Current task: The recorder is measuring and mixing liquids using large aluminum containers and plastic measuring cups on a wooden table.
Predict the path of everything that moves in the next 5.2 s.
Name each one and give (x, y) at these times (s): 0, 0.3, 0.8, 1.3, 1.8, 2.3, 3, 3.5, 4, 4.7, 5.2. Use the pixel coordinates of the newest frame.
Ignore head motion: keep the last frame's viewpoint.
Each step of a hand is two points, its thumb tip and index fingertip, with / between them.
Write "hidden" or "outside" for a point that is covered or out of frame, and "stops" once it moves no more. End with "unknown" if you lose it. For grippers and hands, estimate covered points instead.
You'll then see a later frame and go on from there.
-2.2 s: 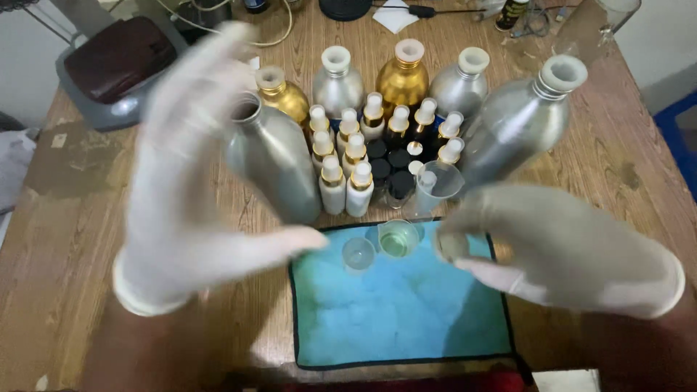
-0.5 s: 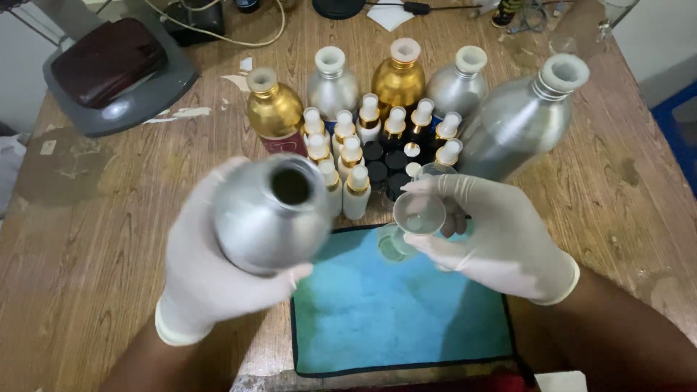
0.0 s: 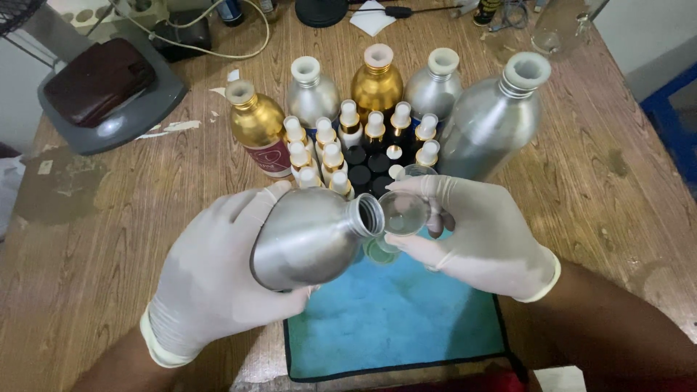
large aluminum bottle: (305, 237) (312, 235) (307, 230) (309, 228) stops
left hand: (305, 285)/(282, 183) (305, 284)/(289, 176) (297, 279)/(287, 173) (296, 271)/(292, 173) (295, 266)/(293, 171) (294, 264)/(292, 170) (290, 260)/(290, 168) (291, 262)/(291, 169) (291, 261)/(290, 166) (299, 271)/(296, 167) (314, 280)/(284, 166)
right hand: (395, 241)/(392, 187) (396, 238)/(391, 183) (395, 241)/(392, 183) (394, 241)/(391, 185) (394, 240)/(387, 184) (393, 242)/(387, 186) (390, 240)/(388, 182) (392, 240)/(388, 184) (393, 239)/(390, 180) (394, 246)/(387, 191) (410, 238)/(395, 182)

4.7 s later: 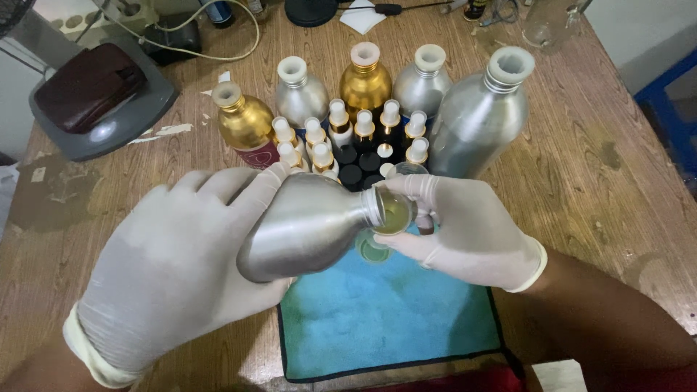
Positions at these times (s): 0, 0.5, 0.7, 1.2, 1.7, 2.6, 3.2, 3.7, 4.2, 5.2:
large aluminum bottle: (296, 228) (295, 229) (296, 236) (287, 250) (305, 257) (307, 257) (307, 254) (307, 253) (307, 255) (301, 263)
small clear plastic measuring cup: (391, 211) (403, 207) (405, 214) (400, 232) (399, 234) (415, 230) (427, 227) (421, 228) (416, 228) hidden
white plastic bottle stopper: (425, 261) (425, 261) (425, 261) (425, 261) (425, 261) (425, 261) (425, 261) (425, 261) (425, 261) (318, 200)
left hand: (286, 272)/(277, 167) (300, 281)/(263, 167) (307, 291)/(274, 185) (320, 306)/(254, 201) (328, 311)/(288, 210) (331, 313)/(290, 211) (330, 311)/(295, 209) (330, 311)/(292, 209) (330, 313)/(296, 210) (322, 318)/(307, 213)
right hand: (383, 244)/(374, 189) (398, 236)/(383, 179) (402, 241)/(388, 191) (409, 254)/(391, 224) (406, 256)/(393, 224) (404, 257)/(383, 224) (427, 249)/(418, 208) (422, 252)/(413, 216) (425, 268)/(434, 235) (312, 230)/(287, 176)

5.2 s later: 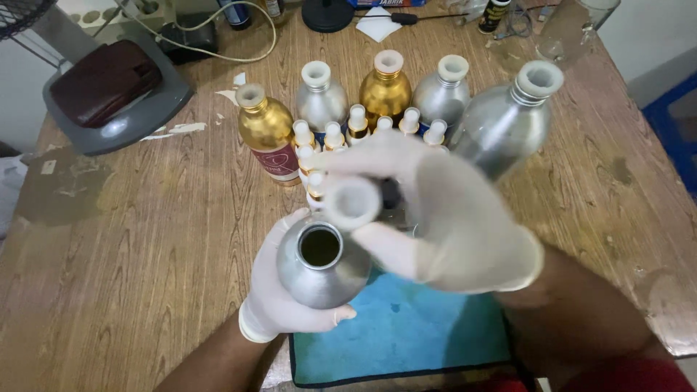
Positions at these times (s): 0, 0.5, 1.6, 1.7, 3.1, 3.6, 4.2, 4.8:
white plastic bottle stopper: (352, 203) (311, 243) stops
right hand: (351, 231)/(331, 178) (333, 262)/(289, 220) (325, 262)/(298, 220) (326, 258)/(298, 220) (317, 278)/(293, 228) (313, 277)/(288, 220) (326, 277)/(280, 195) (323, 268)/(287, 202)

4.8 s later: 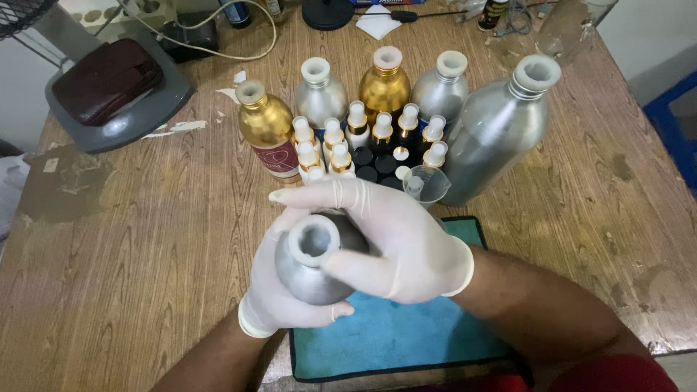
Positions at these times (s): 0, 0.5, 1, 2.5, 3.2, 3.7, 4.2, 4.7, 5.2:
large aluminum bottle: (315, 268) (315, 265) (317, 262) (310, 268) (279, 251) (247, 182) (252, 175) (254, 174) (267, 165)
white plastic bottle stopper: (314, 238) (316, 239) (315, 237) (313, 243) (237, 234) (198, 141) (208, 124) (214, 119) (226, 117)
left hand: (342, 313)/(333, 222) (341, 315)/(333, 213) (341, 314)/(335, 217) (343, 312)/(335, 217) (312, 304)/(256, 202) (294, 210)/(209, 162) (297, 200)/(216, 152) (289, 210)/(198, 148) (341, 291)/(268, 218)
right hand: (323, 262)/(287, 197) (321, 271)/(290, 193) (319, 271)/(298, 184) (313, 268)/(287, 220) (379, 225)/(388, 92) (484, 165)/(493, 38) (482, 167)/(493, 29) (573, 110)/(580, 35) (496, 163)/(593, 67)

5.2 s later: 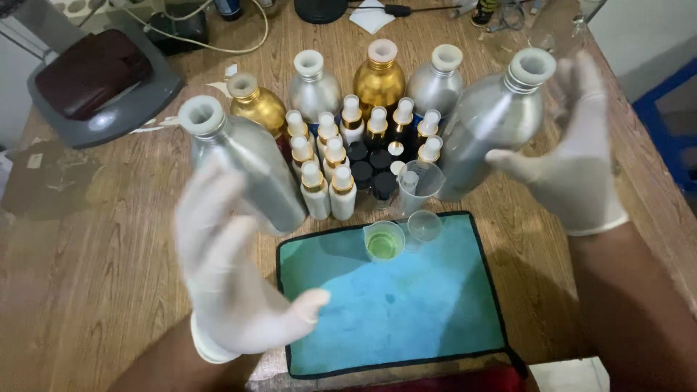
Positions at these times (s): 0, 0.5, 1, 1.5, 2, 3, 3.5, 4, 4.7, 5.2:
large aluminum bottle: (490, 125) (512, 125) (590, 212) (537, 221) (547, 221) (539, 231) (540, 231) (525, 211) (495, 227) (489, 227)
white plastic bottle stopper: (533, 65) (533, 65) (556, 127) (574, 176) (585, 176) (603, 172) (609, 168) (502, 230) (358, 243) (355, 244)
left hand: (326, 287)/(247, 212) (473, 164)/(504, 59) (604, 182)/(677, 140) (572, 189)/(629, 165) (573, 199)/(621, 157) (594, 188)/(566, 162) (620, 179)/(572, 144) (475, 247)/(484, 200) (356, 257)/(358, 231) (353, 258)/(355, 228)
right hand: (483, 157)/(577, 61) (475, 160)/(538, 89) (517, 239)/(554, 144) (498, 256)/(534, 158) (502, 253)/(526, 156) (496, 248)/(524, 165) (500, 252)/(534, 156) (487, 254)/(529, 167) (499, 278)/(497, 185) (482, 273)/(476, 196)

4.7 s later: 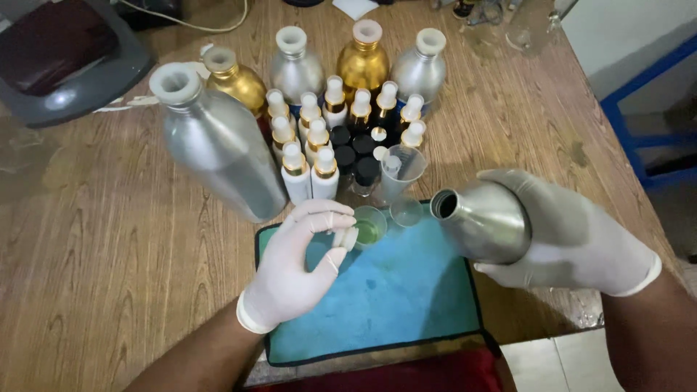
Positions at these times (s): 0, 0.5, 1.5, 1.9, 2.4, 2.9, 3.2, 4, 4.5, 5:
large aluminum bottle: (485, 222) (479, 223) (473, 223) (475, 222) (477, 225) (472, 224) (473, 224) (506, 203) (550, 226) (526, 222)
white plastic bottle stopper: (345, 236) (343, 238) (341, 240) (335, 233) (334, 233) (334, 235) (336, 235) (368, 205) hidden hidden
left hand: (342, 251)/(345, 224) (338, 252)/(341, 221) (339, 254)/(341, 224) (332, 247)/(334, 218) (329, 245)/(332, 217) (330, 248)/(333, 219) (332, 249)/(333, 220) (371, 228)/(369, 189) (630, 191)/(660, 131) (623, 188)/(602, 137)
right hand: (485, 274)/(486, 180) (469, 269)/(464, 190) (473, 270)/(464, 194) (477, 268)/(467, 191) (477, 273)/(467, 190) (475, 270)/(465, 187) (476, 271)/(467, 187) (490, 261)/(509, 158) (503, 246)/(526, 156) (492, 243)/(530, 145)

